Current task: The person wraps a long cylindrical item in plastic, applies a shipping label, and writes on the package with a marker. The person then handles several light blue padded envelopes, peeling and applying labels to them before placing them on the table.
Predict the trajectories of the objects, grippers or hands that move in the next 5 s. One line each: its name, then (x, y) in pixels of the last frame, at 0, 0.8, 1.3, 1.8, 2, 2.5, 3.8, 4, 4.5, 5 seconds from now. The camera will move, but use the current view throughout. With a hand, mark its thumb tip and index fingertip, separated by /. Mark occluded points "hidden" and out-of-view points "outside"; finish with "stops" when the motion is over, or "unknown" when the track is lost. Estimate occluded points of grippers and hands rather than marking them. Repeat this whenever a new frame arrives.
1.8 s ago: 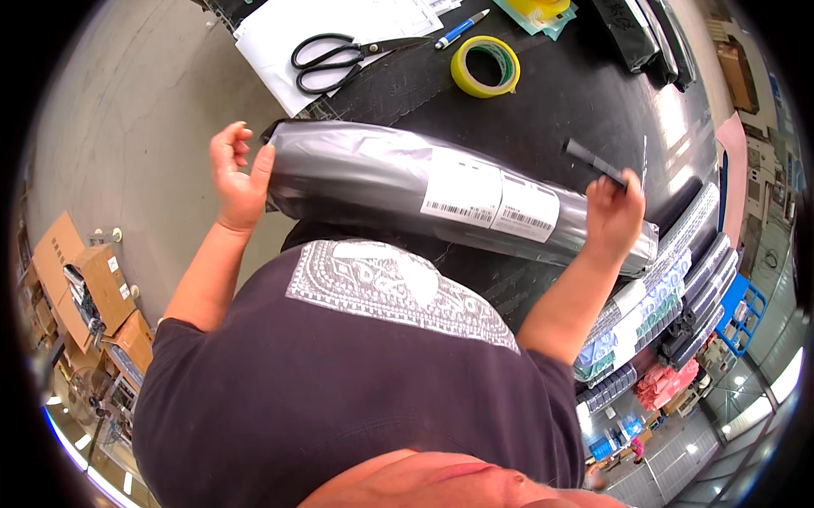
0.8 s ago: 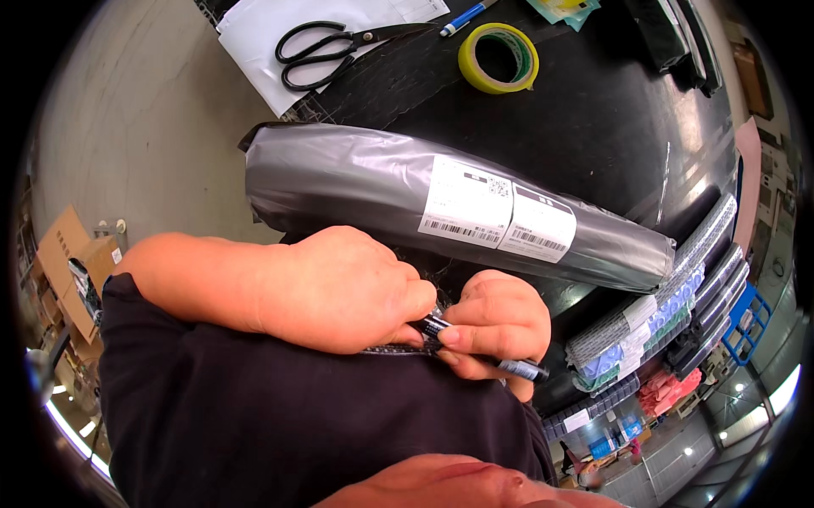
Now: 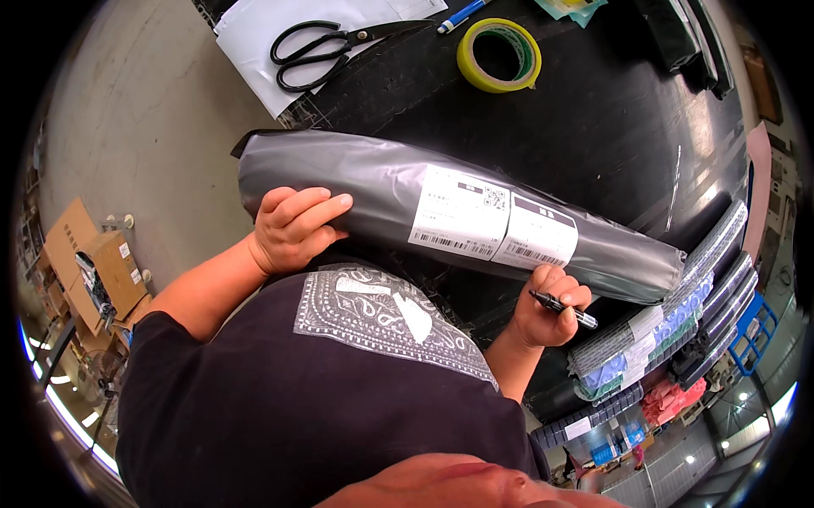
long gray plastic-wrapped package: (455, 210) (454, 170) (443, 163) (448, 162) (448, 163) (460, 166) (461, 170) stops
black marker: (563, 309) (586, 211) (465, 216) (477, 231) (484, 231) (497, 226) (509, 238) (503, 237) (506, 244) (504, 249)
left hand: (342, 230)/(324, 233) (382, 172)/(345, 171) (384, 173)/(351, 168) stops
right hand: (568, 314)/(564, 301) (565, 196)/(576, 183) (442, 191)/(453, 186) (452, 201)/(461, 204) (464, 198)/(477, 199) (479, 197)/(487, 199) (491, 204)/(499, 206) (487, 205)/(494, 207) (485, 212)/(491, 214) (487, 214)/(487, 218)

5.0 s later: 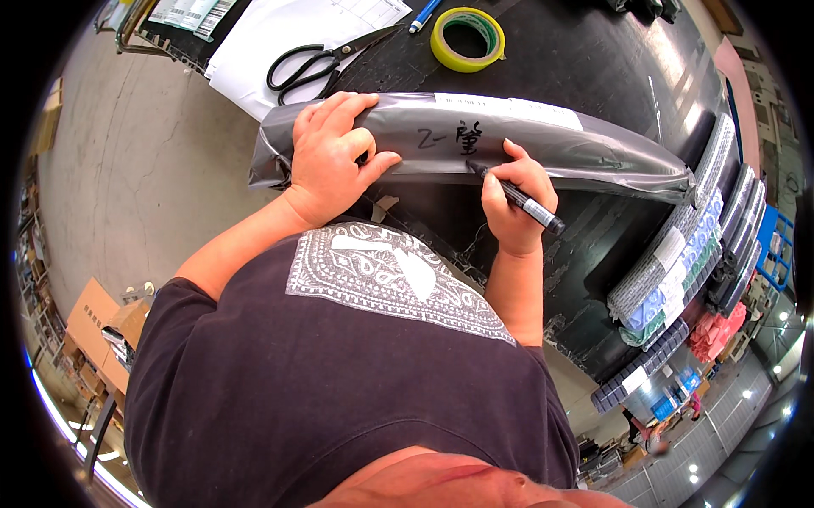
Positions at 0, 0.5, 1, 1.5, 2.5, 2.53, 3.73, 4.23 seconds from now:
long gray plastic-wrapped package: (467, 137) (469, 136) (468, 137) (475, 138) (478, 139) (478, 139) (483, 144) (485, 144)
black marker: (519, 198) (540, 185) (547, 188) (557, 182) (567, 184) (566, 185) (574, 192) (579, 196)
right hand: (496, 172)/(497, 175) (516, 161)/(523, 160) (519, 165)/(525, 163) (529, 160)/(538, 156) (539, 158)/(545, 156) (538, 159)/(544, 157) (556, 167)/(560, 166) (558, 173)/(562, 173)

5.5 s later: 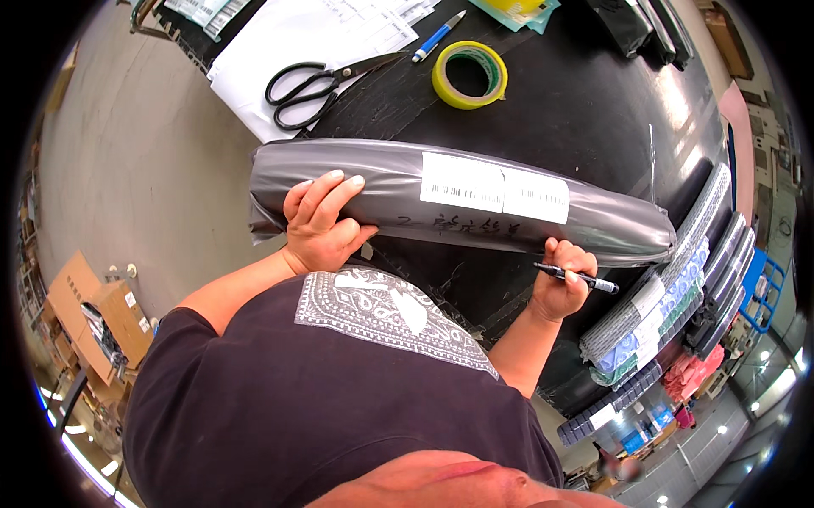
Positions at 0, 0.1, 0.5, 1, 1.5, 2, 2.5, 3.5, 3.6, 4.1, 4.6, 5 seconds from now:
long gray plastic-wrapped package: (455, 197) (454, 198) (451, 211) (457, 207) (487, 189) (485, 187) (486, 190) (492, 192) (493, 194) (494, 221) stops
black marker: (576, 277) (571, 279) (561, 290) (562, 283) (565, 245) (565, 251) (575, 248) (572, 261) (578, 272) (548, 318) (516, 334) (510, 292)
left hand: (373, 227)/(344, 232) (372, 229)/(345, 238) (369, 251)/(349, 262) (370, 247)/(345, 256) (370, 189)/(341, 200) (372, 189)/(342, 199) (372, 194)/(342, 204) (370, 196)/(343, 206) (370, 197)/(343, 206) (449, 271)/(459, 252) (461, 311)/(483, 266) (468, 288)/(494, 254)
right hand: (572, 274)/(571, 267) (566, 279)/(564, 273) (555, 290)/(552, 284) (557, 284)/(555, 271) (548, 224)/(558, 218) (548, 227)/(553, 226) (561, 226)/(568, 223) (551, 236)/(554, 235) (556, 250)/(561, 248) (518, 304)/(532, 290) (477, 319)/(488, 308) (496, 278)/(485, 268)

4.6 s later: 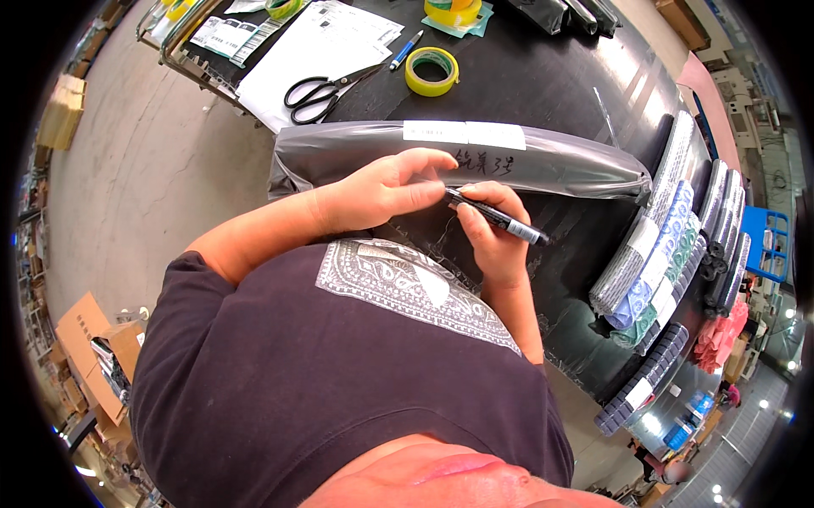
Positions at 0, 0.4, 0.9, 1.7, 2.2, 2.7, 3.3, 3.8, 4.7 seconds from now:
long gray plastic-wrapped package: (463, 152) (463, 152) (463, 152) (461, 162) (458, 158) (556, 83) (526, 172) (534, 105) (569, 154)
black marker: (496, 217) (481, 183) (454, 89) (474, 112) stops
shorter dark gray wrapped package: (541, 13) (541, 13) (541, 13) (541, 13) (541, 13) (541, 13) (541, 13) (503, 5) (549, 28)
left hand: (441, 196)/(455, 169) (445, 183)/(458, 151) (449, 91)/(453, 82) (285, 116)/(270, 117) (295, 158)/(313, 155) (232, 79)/(281, 67) (377, 68)/(422, 73) outside outside
right hand: (459, 208)/(464, 194) (467, 176)/(456, 170) (512, 165)/(499, 151) (547, 188)/(522, 183) (559, 177)/(534, 161) (695, 187)/(681, 117) (584, 200)/(518, 107) (574, 126)/(532, 100) (544, 132)/(515, 88)

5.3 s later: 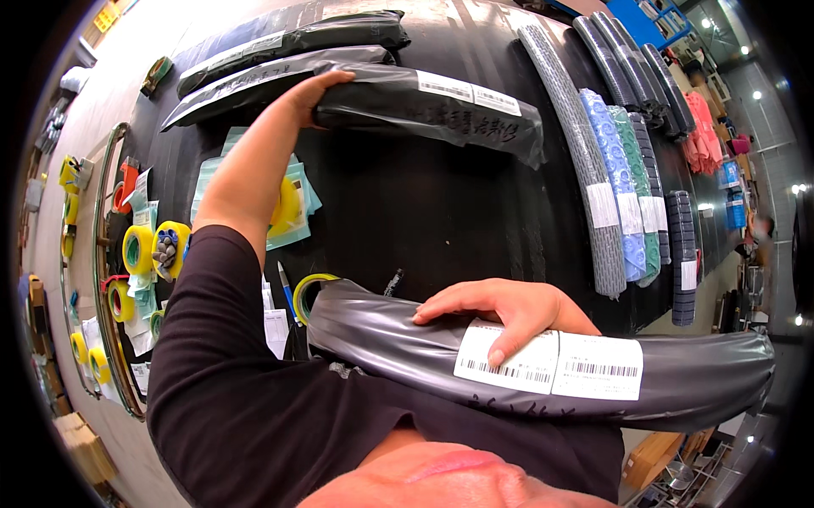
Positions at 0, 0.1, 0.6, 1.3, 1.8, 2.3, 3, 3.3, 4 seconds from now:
long gray plastic-wrapped package: (528, 368) (538, 368) (560, 423) (535, 438) (450, 320) (433, 314) (392, 335) (369, 347) (343, 252)
shorter dark gray wrapped package: (432, 108) (450, 114) (479, 122) (584, 339) (570, 294) (564, 300) (628, 325) (657, 337) (541, 221)
gray plastic-wrapped package: (267, 83) (267, 83) (267, 83) (267, 83) (264, 86) (276, 99) (503, 355) (507, 354) (444, 278)
left hand: (350, 77)/(352, 92) (375, 92)/(376, 101) (272, 180)/(292, 133) (404, 362)/(403, 298) (298, 55)/(290, 52) (297, 113)/(306, 69) (641, 415)/(675, 389) (646, 430)/(716, 394) (330, 85)/(321, 39)
right hand: (492, 370)/(425, 318) (502, 373)/(428, 322) (497, 426)/(429, 397) (622, 286)/(577, 345) (657, 285)/(640, 283) (654, 293)/(634, 285) (656, 299)/(634, 305) (648, 279)/(629, 283) (601, 207)/(571, 196)

